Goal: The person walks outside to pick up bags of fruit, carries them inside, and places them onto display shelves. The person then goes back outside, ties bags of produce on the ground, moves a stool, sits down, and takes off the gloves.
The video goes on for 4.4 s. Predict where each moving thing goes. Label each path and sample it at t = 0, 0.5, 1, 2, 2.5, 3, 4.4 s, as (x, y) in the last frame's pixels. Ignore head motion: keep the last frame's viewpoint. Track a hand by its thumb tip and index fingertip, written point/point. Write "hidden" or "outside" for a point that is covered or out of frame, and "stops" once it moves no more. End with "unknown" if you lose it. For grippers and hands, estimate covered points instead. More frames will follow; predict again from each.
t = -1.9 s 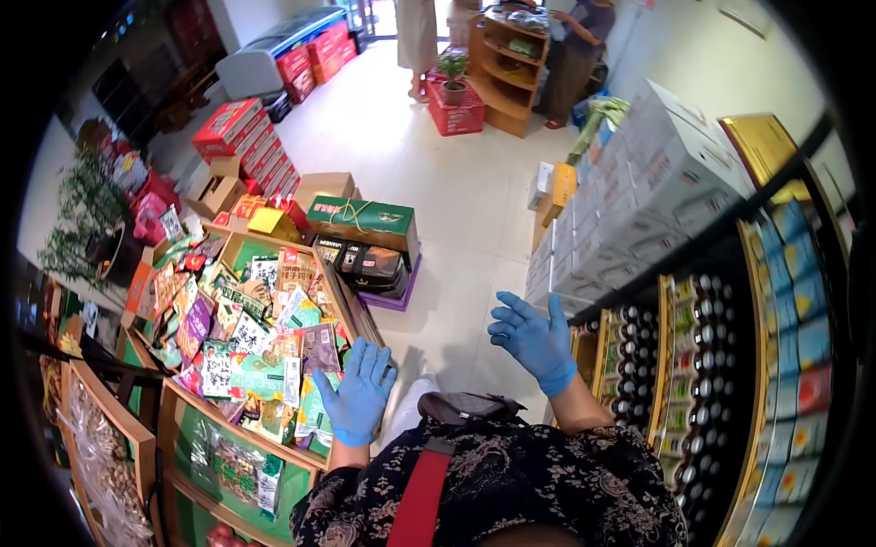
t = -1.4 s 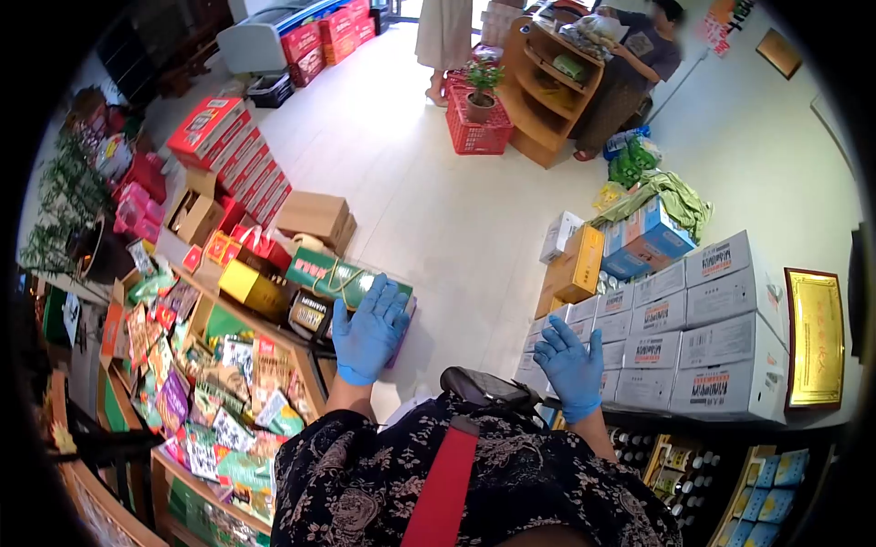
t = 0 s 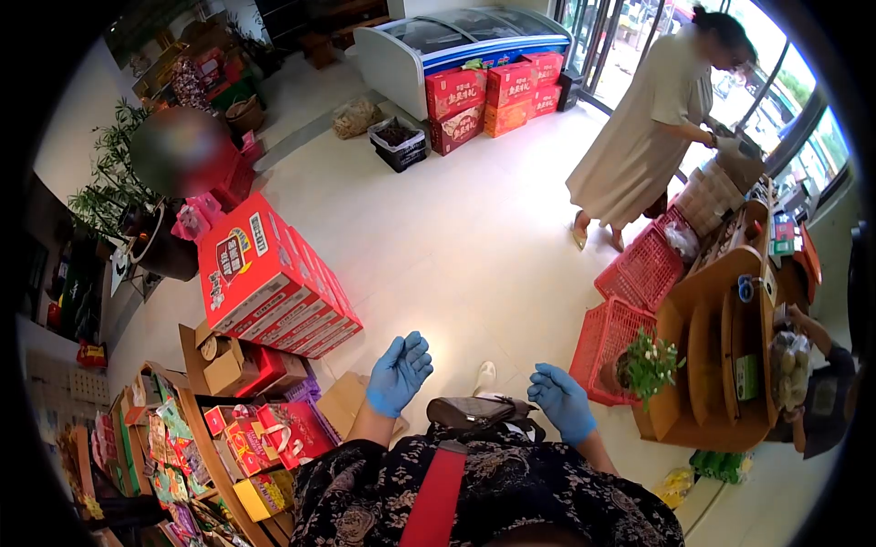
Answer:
clear plastic door curtain strip: hidden hidden (670, 87) (670, 87) (670, 87) (670, 87) (615, 44)
clear plastic door curtain strip: hidden hidden (714, 112) (714, 112) (714, 112) (737, 112) hidden
left hand: (396, 340)/(414, 336) (390, 158)/(413, 150) (484, 44)/(501, 49) (590, 22)/(598, 27) (620, 35)/(628, 40) (667, 51)/(673, 57) (655, 31)/(655, 29)
right hand: (558, 374)/(542, 371) (515, 112)/(493, 117) (571, 74)/(553, 71) (636, 65)/(627, 60) (669, 61)/(661, 57) (679, 68)/(682, 74) (689, 68)/(683, 66)

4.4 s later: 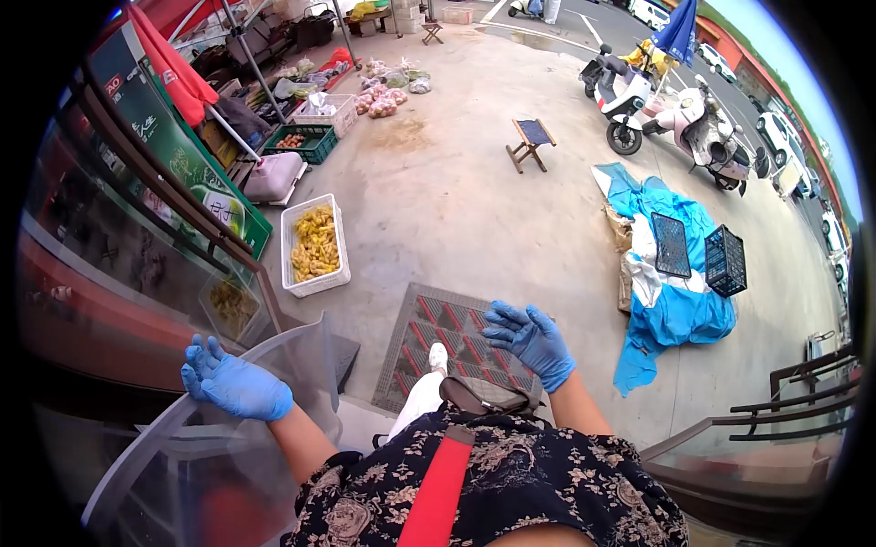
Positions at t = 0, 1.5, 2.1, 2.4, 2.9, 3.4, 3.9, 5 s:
left hand: (200, 386)/(187, 355) (397, 67)/(402, 65) (391, 45)/(395, 45) (393, 35)/(397, 37) (414, 13)/(417, 14) (415, 17)/(417, 18) (406, 18)/(406, 19) (386, 33)/(385, 34)
right hand: (533, 307)/(498, 306) (461, 51)/(451, 55) (445, 25)/(438, 28) (432, 11)/(426, 15) (461, 10)/(456, 12) (445, 3)/(441, 6) (423, 9)/(421, 12) (390, 25)/(389, 28)

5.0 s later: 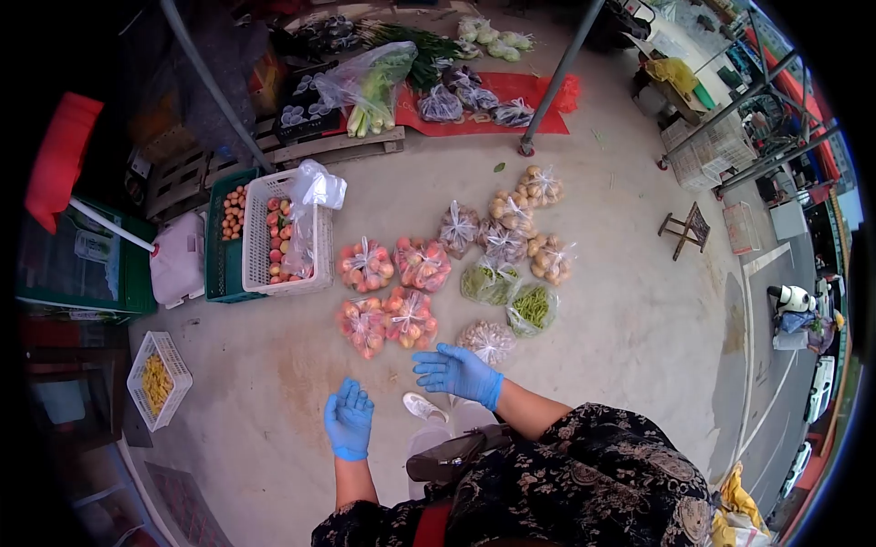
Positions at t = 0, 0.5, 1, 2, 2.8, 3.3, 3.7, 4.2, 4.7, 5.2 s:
clear bag of peaches: (363, 325) (363, 325) (363, 325) (362, 321) (353, 342) (233, 426) (191, 540) outside outside outside
clear bag of peaches: (409, 317) (409, 317) (409, 317) (409, 313) (405, 325) (266, 354) (149, 441) (112, 469) (123, 511) (115, 526)
left hand: (333, 395)/(348, 379) (348, 341)/(362, 333) (344, 323)/(351, 323) (365, 320)/(357, 322) (340, 340)/(339, 342) (209, 448)/(209, 445) outside outside outside outside
right hand: (441, 346)/(417, 358) (433, 300)/(415, 309) (411, 311)/(405, 315) (408, 318)/(413, 316) (405, 322)/(409, 327) (256, 351)/(266, 362) (114, 438)/(123, 446) (90, 476)/(95, 478) (106, 515)/(108, 515) unknown

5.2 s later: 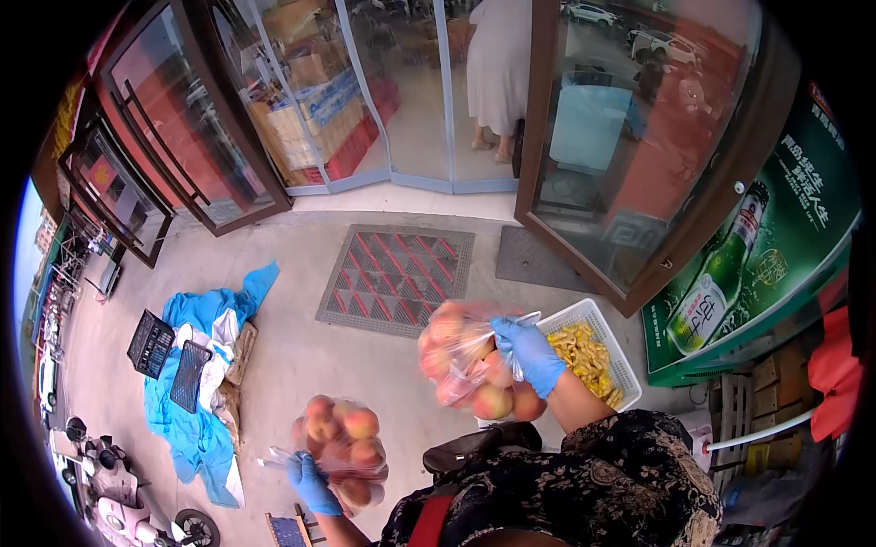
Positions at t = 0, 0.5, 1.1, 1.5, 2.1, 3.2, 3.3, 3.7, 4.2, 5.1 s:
clear bag of peaches: (339, 449) (311, 274) (317, 122) (351, 66) (365, 50) (391, 32) (391, 32) (400, 26) (395, 21) (372, 23)
clear bag of peaches: (479, 360) (400, 160) (356, 90) (373, 53) (400, 44) (414, 25) (415, 24) (421, 20) (410, 18) (387, 16)
clear plastic door curtain strip: (407, 96) (407, 96) (407, 96) (411, 28) (445, 42) hidden hidden hidden hidden hidden
clear plastic door curtain strip: (328, 98) (328, 98) (328, 98) (342, 22) hidden hidden hidden hidden hidden hidden
left hand: (305, 454)/(305, 456) (275, 273)/(275, 277) (308, 122)/(307, 123) (345, 65)/(346, 66) (359, 48)/(358, 48) (385, 31)/(384, 30) (387, 31)/(386, 31) (395, 25)/(394, 25) (392, 20)/(391, 20) (368, 22)/(368, 22)
right hand: (494, 321)/(497, 328) (406, 149)/(408, 154) (360, 85)/(360, 87) (381, 46)/(382, 48) (408, 39)/(408, 39) (417, 24)/(416, 25) (419, 22)/(418, 23) (422, 19)/(421, 20) (414, 16)/(415, 16) (389, 16)/(389, 16)

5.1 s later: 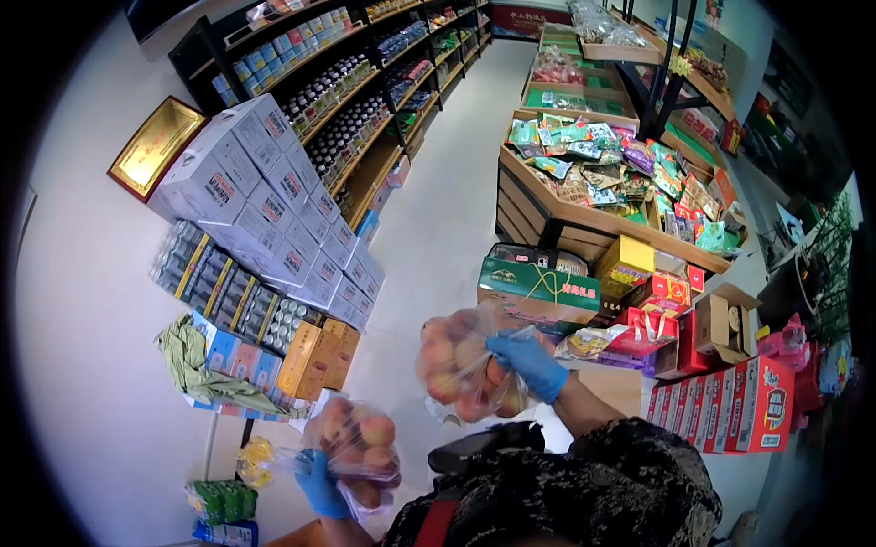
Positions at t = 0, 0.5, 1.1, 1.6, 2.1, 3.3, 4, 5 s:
clear bag of peaches: (353, 449) (338, 231) (364, 128) (400, 82) (426, 59) (565, 35) (574, 56) (580, 58)
clear bag of peaches: (479, 362) (417, 186) (422, 98) (450, 60) (483, 38) (575, 47) (578, 65) (593, 65)
left hand: (322, 450)/(319, 456) (316, 211)/(312, 212) (355, 112)/(351, 109) (394, 69)/(393, 66) (423, 46)/(423, 44) (564, 26)/(564, 25) (587, 45)/(588, 47) (538, 19)/(539, 23)
right hand: (490, 343)/(492, 353) (416, 159)/(413, 168) (425, 83)/(424, 86) (453, 49)/(451, 51) (487, 30)/(484, 31) (582, 38)/(580, 39) (587, 55)/(587, 58) (509, 19)/(516, 23)

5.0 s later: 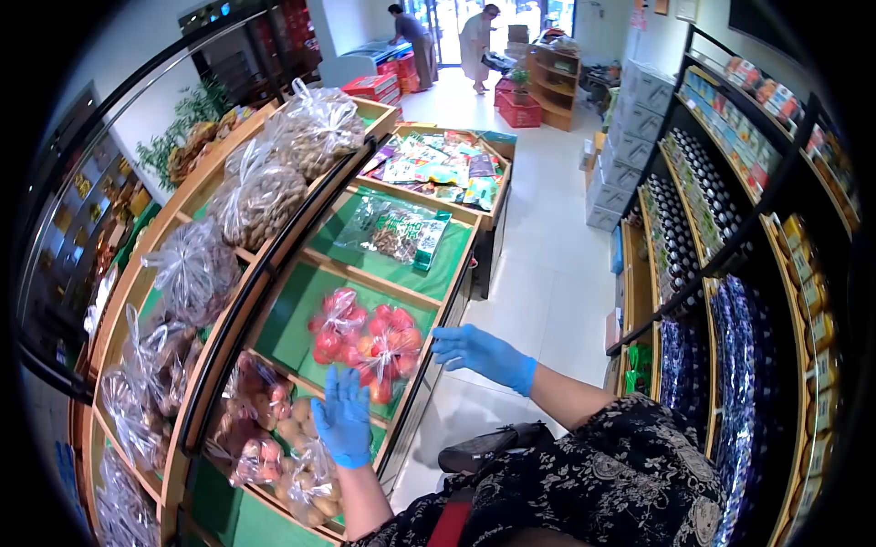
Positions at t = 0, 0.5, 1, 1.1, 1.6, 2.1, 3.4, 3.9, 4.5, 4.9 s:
left hand: (314, 399)/(332, 368) (460, 285)/(499, 278) (535, 177)/(555, 185) (530, 165)/(549, 172) (530, 79)/(546, 86) (529, 69)/(537, 74) (491, 46)/(494, 48) (457, 32)/(461, 34) (441, 34)/(443, 36) (422, 30)/(425, 32)
right hand: (467, 327)/(435, 335) (640, 284)/(602, 279) (644, 175)/(617, 174) (632, 158)/(607, 161) (616, 108)/(599, 110) (595, 74)/(583, 77) (517, 40)/(511, 42) (494, 34)/(488, 36) (464, 27)/(458, 30) (452, 25)/(447, 28)

